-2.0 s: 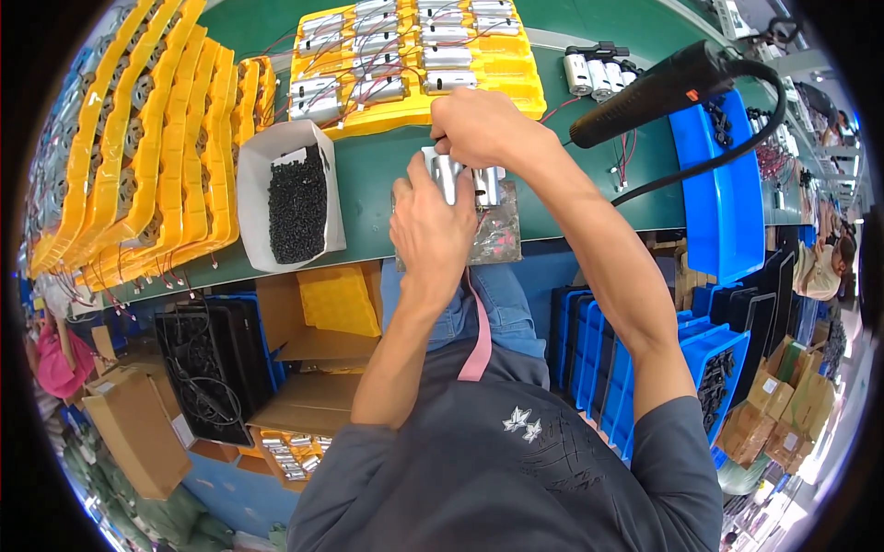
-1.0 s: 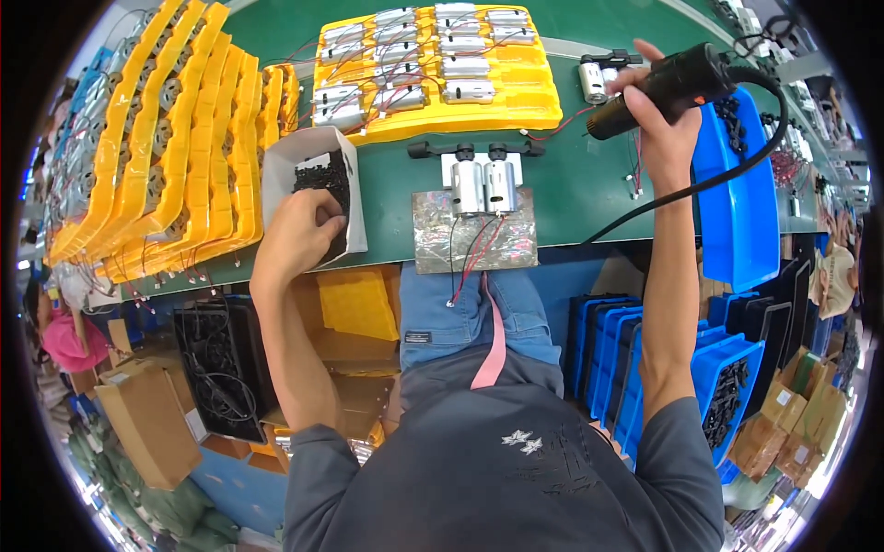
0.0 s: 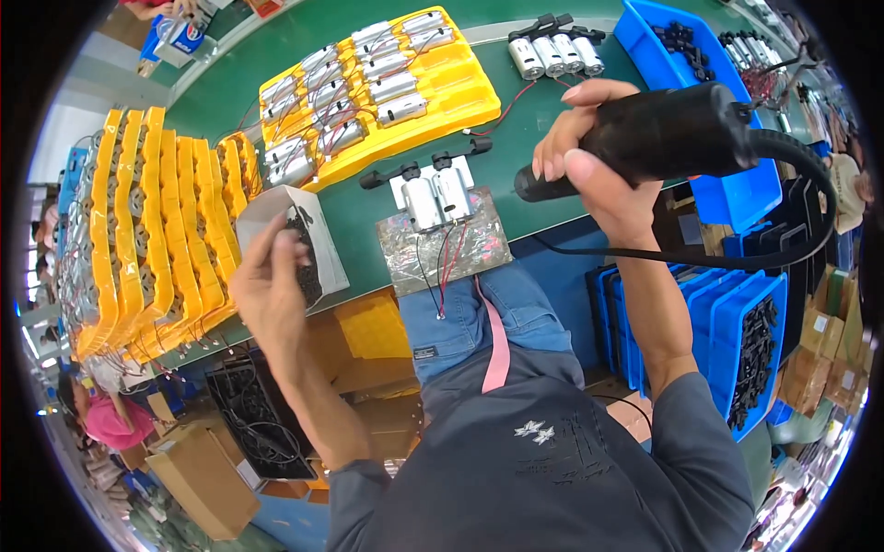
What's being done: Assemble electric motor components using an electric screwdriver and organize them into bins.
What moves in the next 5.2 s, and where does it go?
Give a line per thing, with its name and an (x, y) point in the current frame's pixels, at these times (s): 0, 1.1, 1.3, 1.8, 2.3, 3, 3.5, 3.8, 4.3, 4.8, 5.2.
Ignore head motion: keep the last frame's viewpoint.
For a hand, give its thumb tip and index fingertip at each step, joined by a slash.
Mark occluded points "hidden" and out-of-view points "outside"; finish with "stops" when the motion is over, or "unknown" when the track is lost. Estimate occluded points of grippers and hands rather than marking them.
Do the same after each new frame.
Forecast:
black electric screwdriver: (642, 139) (606, 90) (600, 92) (596, 96) (572, 79) (454, 56) (452, 62) (443, 80) (394, 90) (600, 87) (511, 108)
left hand: (291, 233)/(296, 216) (439, 187)/(429, 182) (447, 186)/(436, 182) (449, 189)/(441, 184) (448, 185)/(441, 176) (427, 181)/(433, 162) (457, 193)/(437, 155) (468, 191)/(444, 152) (476, 186)/(448, 146) (309, 234)/(288, 225) (311, 250)/(306, 251)
right hand: (559, 160)/(560, 90) (493, 101)/(511, 31) (483, 151)/(519, 77) (481, 140)/(509, 42) (459, 112)/(483, 55) (394, 91)/(415, 25) (399, 100)/(415, 41) (376, 127)/(377, 74) (345, 138)/(339, 90) (500, 110)/(528, 30) (426, 170)/(438, 87)

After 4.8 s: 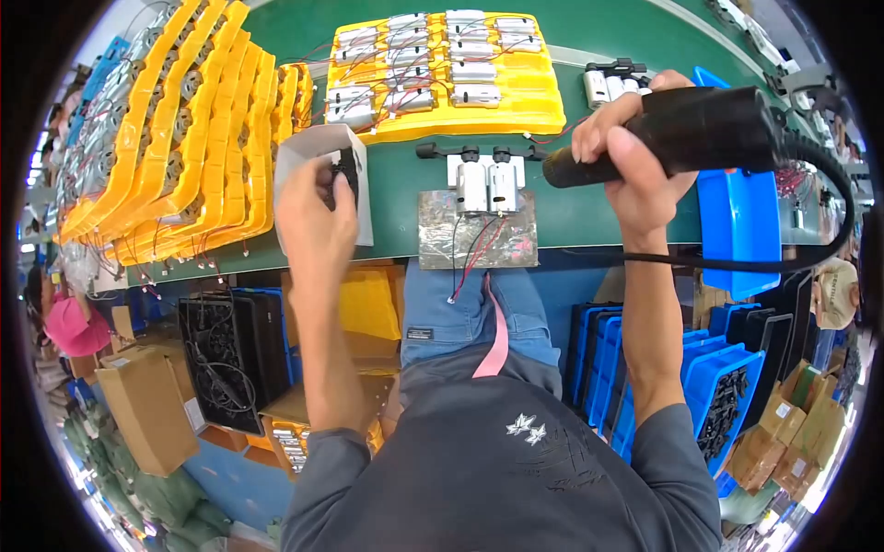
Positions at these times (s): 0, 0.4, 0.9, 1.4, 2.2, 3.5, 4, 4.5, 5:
black electric screwdriver: (670, 135) (616, 117) (593, 110) (624, 109) (606, 112) (543, 62) (505, 58) (595, 95) (618, 148)
left hand: (350, 181)/(329, 165) (338, 200)/(332, 199) (318, 162)/(323, 153) (454, 181)/(451, 182) (461, 183)/(456, 178) (475, 170)/(462, 133) (486, 181)/(473, 140) (467, 165)/(458, 142) (516, 151)/(507, 133)
right hand: (604, 125)/(642, 70) (516, 151)/(552, 84) (518, 140)/(536, 122) (547, 115)/(575, 88) (527, 124)/(553, 91) (474, 91)/(491, 46) (452, 98)/(462, 61) (525, 106)/(554, 53) (583, 200)/(587, 157)

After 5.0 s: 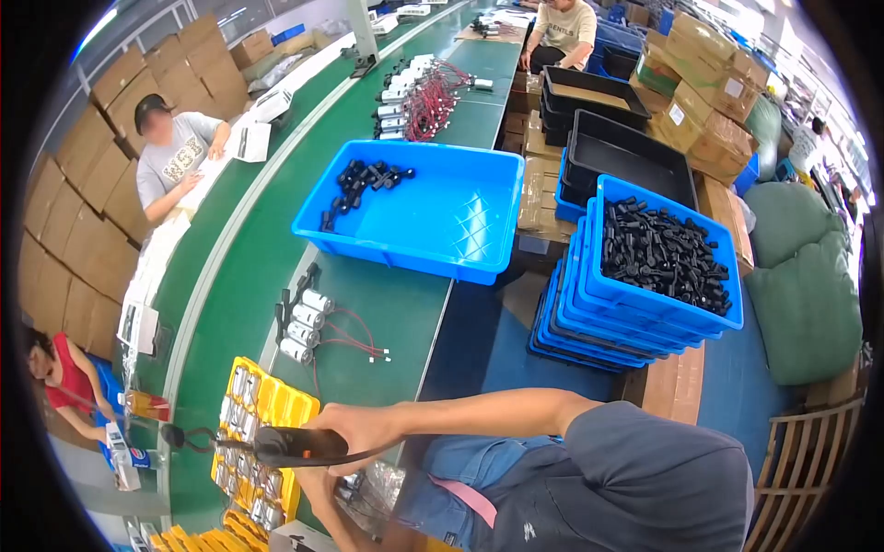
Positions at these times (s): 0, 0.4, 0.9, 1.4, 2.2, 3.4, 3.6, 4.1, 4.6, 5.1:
black electric screwdriver: (300, 446) (298, 441) (290, 456) (357, 447) (328, 446) (272, 381) stops
silver motor with black crank arm: (340, 487) (341, 488) (303, 512) (288, 334) (297, 331) (297, 331) (297, 331) hidden hidden hidden
silver motor with black crank arm: (352, 479) (343, 476) (312, 500) (293, 316) (304, 315) (304, 315) (304, 315) hidden hidden hidden
silver motor with wires: hidden hidden hidden hidden hidden hidden hidden (246, 374) (192, 446) (320, 515)
black plastic crank arm: hidden hidden hidden hidden hidden hidden hidden hidden (394, 169) (425, 164)
left hand: (327, 438)/(315, 433) (316, 439)/(313, 443) (244, 484)/(261, 498) (270, 274)/(266, 278) (243, 315)/(225, 310) (259, 370)/(245, 379) (250, 371)/(236, 383) (260, 370)/(247, 375) (189, 463)/(188, 427) (321, 514)/(303, 483)
right hand: (336, 469)/(311, 452) (347, 469)/(346, 456) (345, 477)/(348, 461) (398, 454)/(389, 439) (376, 458)/(360, 441) (350, 432)/(326, 410) (349, 416)/(319, 400) (392, 181)/(368, 165) (408, 181)/(400, 167) (403, 184)/(395, 150)

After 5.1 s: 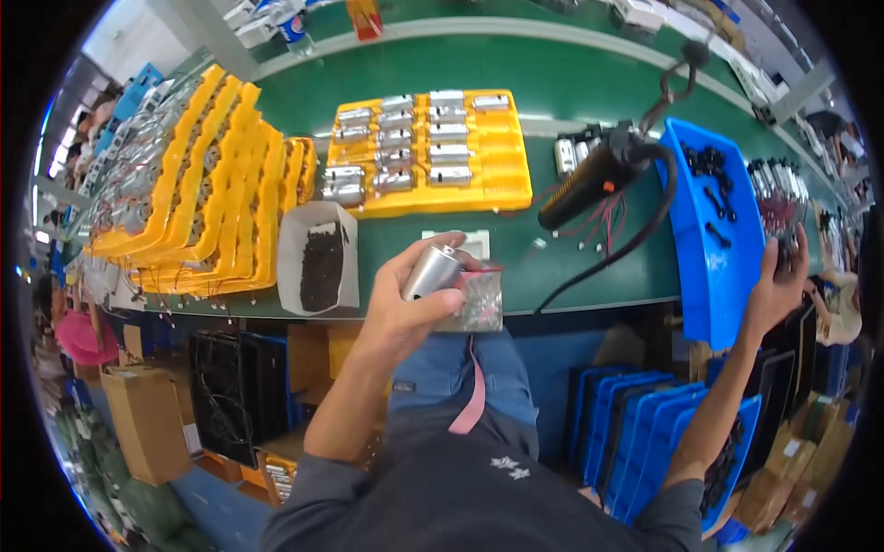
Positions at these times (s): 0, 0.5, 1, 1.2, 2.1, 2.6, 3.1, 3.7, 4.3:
silver motor with wires: (432, 275) (367, 295) (399, 333) (437, 354) (451, 352) (459, 352) (456, 352) (465, 279) (455, 264)
black plastic crank arm: (786, 257) (494, 374) (487, 314) (477, 303) (474, 318) (479, 314) (474, 320) (471, 246) hidden
left hand: (452, 282)/(454, 233) (376, 297)/(366, 248) (395, 322)/(418, 297) (438, 345)/(460, 325) (466, 359)/(466, 341) (451, 342)/(476, 346) (452, 339)/(476, 345) (480, 285)/(460, 279) (471, 270)/(447, 262)
right hand: (768, 240)/(788, 225) (487, 369)/(467, 348) (485, 326)/(483, 290) (486, 305)/(470, 290) (478, 337)/(467, 295) (481, 328)/(470, 290) (480, 330)/(464, 300) (480, 251)/(475, 239) (463, 227)/(464, 224)

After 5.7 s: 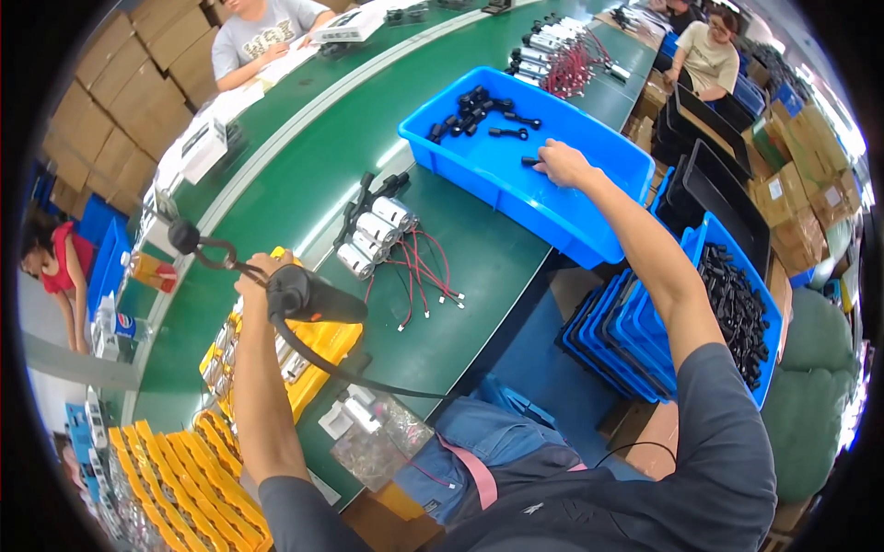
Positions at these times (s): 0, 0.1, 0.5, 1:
silver motor with wires: (278, 257) (270, 267) (243, 267) (292, 435)
black plastic crank arm: (533, 161) (524, 145) (591, 251) (388, 409)
left hand: (284, 254)/(266, 262) (284, 257)/(266, 271) (231, 258)/(245, 263) (263, 468)/(257, 414)
right hand: (535, 167)/(540, 156) (532, 154)/(540, 146) (612, 262)/(567, 255) (396, 450)/(373, 408)

